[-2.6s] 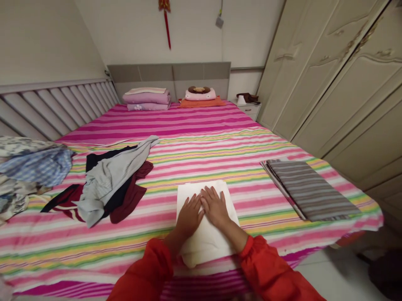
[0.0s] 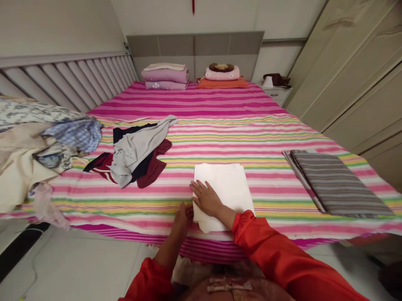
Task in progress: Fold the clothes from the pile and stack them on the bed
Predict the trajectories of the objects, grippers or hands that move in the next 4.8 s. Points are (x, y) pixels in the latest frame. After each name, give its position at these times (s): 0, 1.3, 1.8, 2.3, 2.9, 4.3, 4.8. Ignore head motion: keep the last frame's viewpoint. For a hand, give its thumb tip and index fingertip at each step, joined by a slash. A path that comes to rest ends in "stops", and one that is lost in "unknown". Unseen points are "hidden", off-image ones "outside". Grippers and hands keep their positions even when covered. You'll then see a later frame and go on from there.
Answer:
folded white garment: (223, 196) (218, 196) (219, 201) (219, 201) (218, 196) (348, 180) (345, 180)
left hand: (183, 198)/(195, 205) (196, 207)/(193, 206) (218, 179)/(219, 172) (212, 170)/(209, 163) (206, 206)/(197, 192) (287, 189)/(284, 173) (248, 187)/(249, 181)
right hand: (192, 197)/(190, 185) (247, 200)/(248, 189) (222, 178)/(220, 170) (225, 170)/(228, 163) (237, 199)/(242, 187) (376, 185)/(377, 179) unknown

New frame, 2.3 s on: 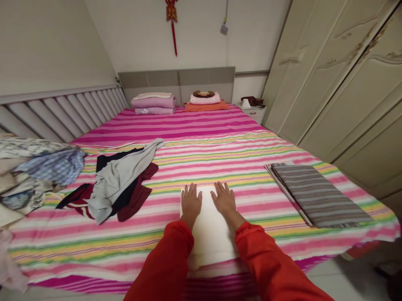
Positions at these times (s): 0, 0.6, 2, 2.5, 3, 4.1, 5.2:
folded white garment: (209, 226) (207, 221) (323, 190) (323, 192) stops
light grey ribbed shirt: (121, 177) (121, 177) (121, 177) (121, 177) (121, 177) (121, 177) (178, 209)
left hand: (199, 192)/(196, 184) (195, 235)/(185, 219) (271, 205)/(267, 189) (236, 207)/(237, 199) (236, 207)/(237, 199) (142, 205)/(135, 200) (217, 296)/(219, 271)
right hand: (212, 191)/(215, 183) (226, 222)/(231, 208) (348, 193)/(348, 186) unknown

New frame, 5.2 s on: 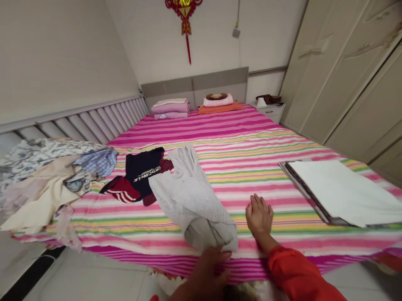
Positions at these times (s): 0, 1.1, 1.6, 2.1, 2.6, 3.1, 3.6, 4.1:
light grey ribbed shirt: (192, 199) (200, 196) stops
left hand: (226, 274)/(228, 254) (216, 264)/(217, 259) (181, 227)/(175, 227) (176, 216)/(178, 222) (156, 228)/(157, 229) (155, 218)/(156, 215) (158, 210)/(159, 209) (165, 212)/(162, 209)
right hand: (251, 204)/(250, 196) (256, 209)/(260, 216) (244, 219)/(247, 226) (243, 223)/(242, 222) (244, 223)/(244, 226) (246, 221)/(249, 229) (247, 219)/(252, 226) (247, 218)/(253, 226)

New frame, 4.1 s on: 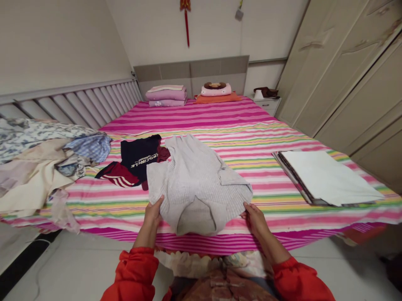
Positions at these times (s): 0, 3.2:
light grey ribbed shirt: (197, 181) (207, 183)
left hand: (163, 195)/(161, 193) (178, 202)/(172, 203)
right hand: (241, 201)/(246, 207) (237, 196)/(239, 197)

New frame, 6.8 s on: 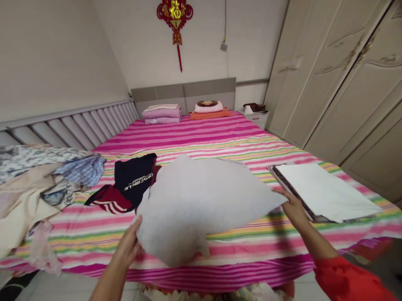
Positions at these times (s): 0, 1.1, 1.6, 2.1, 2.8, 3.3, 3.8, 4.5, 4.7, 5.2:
light grey ribbed shirt: (202, 199) (210, 209) (209, 206) (218, 219) (206, 191) stops
left hand: (144, 219)/(149, 215) (167, 264)/(171, 256) unknown
right hand: (279, 200)/(275, 191) (288, 224)/(294, 225) (286, 223)/(286, 223) (303, 239)/(304, 237) (272, 184)/(271, 187) (276, 207)/(283, 207) unknown

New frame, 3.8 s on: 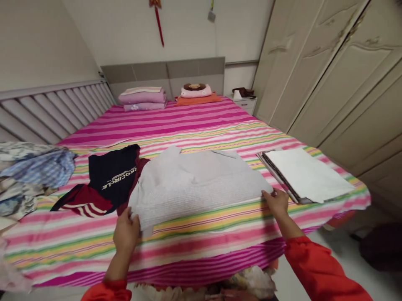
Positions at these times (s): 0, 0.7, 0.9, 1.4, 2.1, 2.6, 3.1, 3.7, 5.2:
light grey ribbed shirt: (196, 184) (197, 185) (197, 185) (197, 185) (197, 185) (202, 191) (196, 194) (198, 192) hidden
left hand: (136, 212)/(133, 208) (178, 203)/(176, 193) (166, 205)/(165, 194) (154, 226)/(155, 210) (158, 238)/(170, 221) (135, 199)/(131, 190) (135, 188)/(128, 190) (187, 192)/(190, 185) unknown

